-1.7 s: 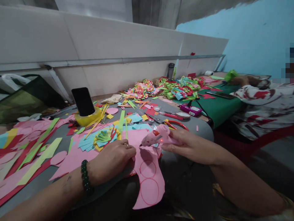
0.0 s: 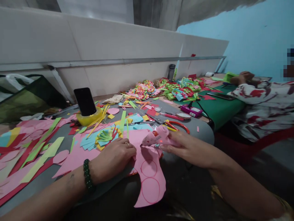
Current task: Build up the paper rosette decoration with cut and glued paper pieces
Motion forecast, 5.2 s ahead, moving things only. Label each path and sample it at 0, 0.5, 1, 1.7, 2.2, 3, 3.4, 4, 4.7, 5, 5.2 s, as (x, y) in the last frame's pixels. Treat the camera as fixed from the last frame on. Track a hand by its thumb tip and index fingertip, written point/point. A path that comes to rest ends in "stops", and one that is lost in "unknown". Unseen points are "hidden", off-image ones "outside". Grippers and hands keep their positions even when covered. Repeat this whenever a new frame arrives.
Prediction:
pink hot glue gun: (158, 136) (190, 109) (188, 111) (196, 110) (192, 108) stops
small pink paper piece: (138, 150) (138, 149) hidden hidden hidden hidden (129, 142) (130, 141) (133, 135) (135, 137) (135, 137)
left hand: (132, 155)/(132, 162) (133, 151)/(135, 156) (125, 140)/(131, 142) (127, 141)/(132, 144) (127, 142)/(132, 146) (126, 138)/(130, 140) (124, 139)/(126, 144) (130, 134)/(127, 137) (133, 139)/(131, 140) (134, 142)/(133, 143) (134, 143)/(133, 144)
right hand: (158, 144)/(162, 148) (181, 117)/(184, 126) (179, 117)/(185, 120) (189, 114)/(192, 117) (188, 113)/(190, 115) (193, 113)/(194, 114) (133, 144)/(126, 139) (135, 147)/(130, 149) (134, 135)/(140, 138) stops

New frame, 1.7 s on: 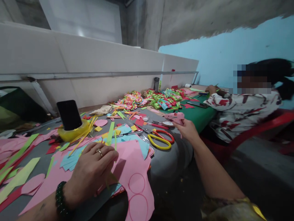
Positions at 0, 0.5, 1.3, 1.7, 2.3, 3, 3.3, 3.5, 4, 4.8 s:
small pink paper piece: hidden hidden hidden (115, 156) (116, 155) (119, 148) (121, 150) (121, 150) (120, 152) (118, 157)
left hand: (113, 155)/(118, 158) (114, 156)/(119, 159) (112, 152)/(116, 154) (109, 153)/(112, 159) (115, 148)/(113, 151) (119, 152)/(117, 154) (120, 155)/(119, 157) (120, 157)/(119, 158) (118, 155)/(118, 157) (120, 153)/(117, 158)
right hand: (172, 123)/(175, 125) (171, 122)/(174, 123) (174, 122)/(175, 123) (119, 158)/(111, 154) (120, 161)/(115, 164) (119, 148)/(126, 150) (120, 148)/(126, 149) (119, 149)/(126, 150) (119, 151)/(127, 144) (127, 149)/(126, 142)

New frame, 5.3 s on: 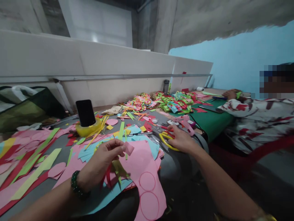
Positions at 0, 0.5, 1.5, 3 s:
yellow-handled scissors: (164, 137) (177, 147) (165, 159) (165, 142)
small pink paper piece: (129, 148) (126, 143) (125, 142) (91, 141)
left hand: (128, 145)/(126, 150) (126, 141)/(122, 143) (125, 141)/(124, 144) (95, 137)/(92, 140)
right hand: (169, 140)/(167, 130) (170, 156)/(161, 137) (165, 172)/(155, 154) (166, 142)/(166, 137)

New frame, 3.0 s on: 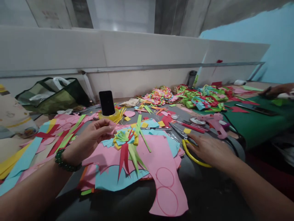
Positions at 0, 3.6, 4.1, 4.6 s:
left hand: (116, 128)/(114, 130) (110, 165)/(115, 170) (111, 165)/(112, 169) (109, 165)/(111, 167)

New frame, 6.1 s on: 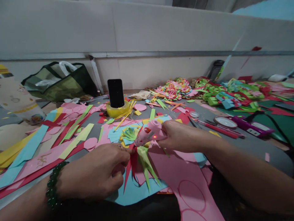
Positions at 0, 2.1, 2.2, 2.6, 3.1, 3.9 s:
pink hot glue gun: (151, 132) (239, 130) stops
small pink paper piece: hidden (123, 141) (125, 140) (122, 138) (127, 140) (133, 142)
left hand: (115, 170)/(120, 175) (126, 139)/(124, 131) (126, 138)/(122, 134) (126, 134)/(121, 134) (133, 141)/(126, 135) (133, 146)/(130, 144)

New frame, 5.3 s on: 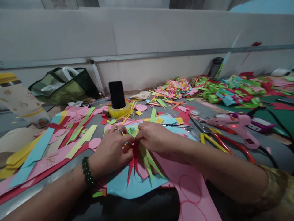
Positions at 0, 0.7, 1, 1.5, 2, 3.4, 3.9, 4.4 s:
left hand: (131, 147)/(135, 143) (124, 146)/(133, 141) (125, 145)/(132, 144) (128, 143)/(135, 145) (110, 126)/(118, 118) (106, 113)/(105, 113) (40, 101)/(50, 104) (94, 134)/(85, 132)
right hand: (144, 139)/(138, 144) (142, 137)/(134, 142) (143, 137)/(135, 142) (143, 138)/(137, 142) (141, 107)/(148, 111) (136, 121)/(143, 129) (143, 109)/(143, 117) (147, 105)/(145, 110)

